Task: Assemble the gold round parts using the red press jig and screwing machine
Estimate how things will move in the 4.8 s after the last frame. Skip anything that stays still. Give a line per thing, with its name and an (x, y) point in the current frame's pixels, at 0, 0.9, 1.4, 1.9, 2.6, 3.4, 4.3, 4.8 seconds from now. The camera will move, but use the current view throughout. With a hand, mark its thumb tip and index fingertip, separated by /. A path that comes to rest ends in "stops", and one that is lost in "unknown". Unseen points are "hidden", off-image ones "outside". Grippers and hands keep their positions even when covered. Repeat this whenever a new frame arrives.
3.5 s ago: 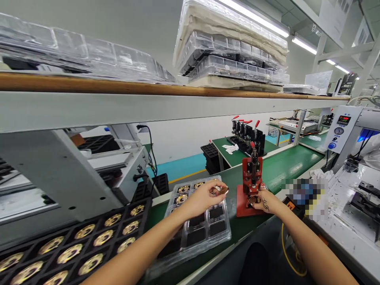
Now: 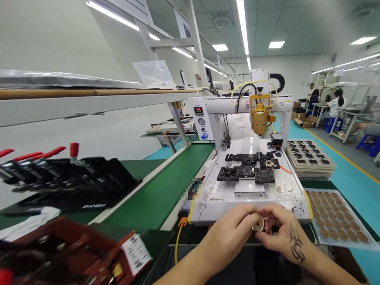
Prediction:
gold round case: (258, 223) (288, 166) (267, 162) (270, 160) (264, 155) stops
gold round case: (269, 163) (271, 162) (249, 155) (241, 181) (230, 231) (225, 261) (211, 277) (208, 281)
bronze round disc: (280, 190) (280, 190) (280, 190) (280, 190) (277, 193) (272, 197) (232, 267) (228, 270)
left hand: (253, 225)/(261, 220) (274, 161)/(271, 159) (256, 160)/(257, 156) (241, 190)/(244, 179) (230, 240)/(232, 223) (228, 273)/(230, 244) (201, 278)/(219, 257) (198, 279)/(216, 260)
right hand: (257, 235)/(255, 217) (288, 169)/(290, 167) (267, 164)/(269, 162) (268, 162)/(268, 160) (282, 190)/(283, 191) (271, 197)/(276, 198) (232, 259)/(241, 267) (229, 260)/(239, 273)

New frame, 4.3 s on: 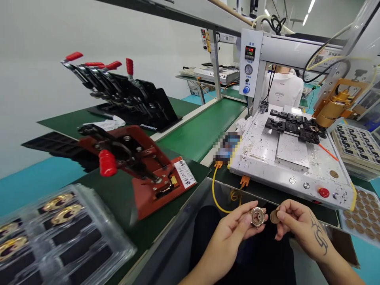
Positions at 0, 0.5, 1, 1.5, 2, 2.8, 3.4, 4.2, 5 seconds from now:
gold round case: (164, 188) (164, 188) (164, 188) (164, 188) (164, 188) (164, 188) (164, 188) (164, 188) (140, 196)
gold round case: (256, 216) (253, 218) (257, 220) (257, 221) (257, 218) (246, 215) (229, 222) (184, 190) (160, 186)
bronze round disc: (275, 216) (270, 217) (258, 220) (258, 223) (258, 218) (247, 214) (232, 218) (192, 184) (167, 183)
left hand: (252, 214)/(259, 204) (250, 214)/(258, 205) (252, 218)/(260, 205) (255, 220)/(263, 206) (258, 225)/(262, 208) (250, 217)/(247, 217) (235, 220)/(233, 217) outside/(12, 99) (145, 200)/(140, 200)
right hand: (277, 211)/(278, 218) (273, 211)/(276, 222) (265, 214)/(269, 222) (263, 217)/(266, 225) (263, 218)/(267, 226) (249, 214)/(252, 217) (243, 223)/(228, 210) (198, 189)/(194, 178) (169, 187)/(169, 182)

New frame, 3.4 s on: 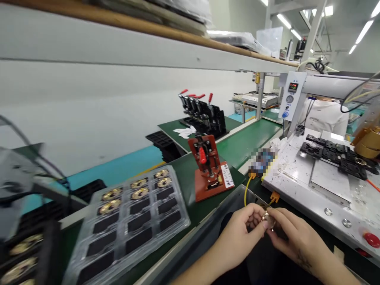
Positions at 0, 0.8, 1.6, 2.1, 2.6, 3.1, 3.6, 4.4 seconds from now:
gold round case: (213, 183) (213, 183) (202, 183) (120, 201) (132, 206) (192, 204) (223, 207) (234, 208)
gold round case: (267, 217) (235, 184) (215, 179) (202, 187) (202, 187) hidden hidden hidden
bronze round disc: (267, 217) (238, 183) (217, 178) (207, 184) hidden hidden hidden hidden
red-handled press lever: (202, 155) (202, 155) (202, 155) (202, 155) (180, 138) (201, 157) stops
left hand: (269, 221)/(267, 219) (170, 113)/(180, 119) (204, 186)/(201, 186) (126, 205)/(132, 195) (123, 216)/(135, 196) (181, 219)/(192, 199) (220, 224)/(226, 201) (234, 213)/(227, 206)
right hand: (273, 230)/(263, 211) (239, 189)/(238, 179) (216, 183)/(217, 179) (215, 161)/(219, 167) (187, 132)/(176, 138) (206, 176)/(196, 166) (225, 207)/(223, 210) (241, 205)/(236, 212)

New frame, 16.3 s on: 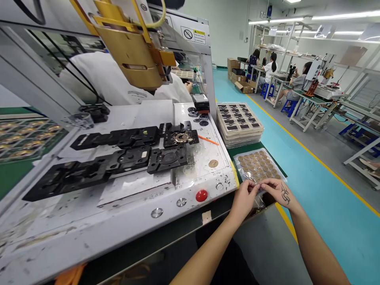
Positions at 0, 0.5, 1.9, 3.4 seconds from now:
sheet of round discs with black backs: (259, 188) (259, 187) (259, 188) (319, 123)
right hand: (262, 184)/(258, 186) (261, 185)/(258, 187) (260, 185)/(260, 190) (339, 102)/(331, 108)

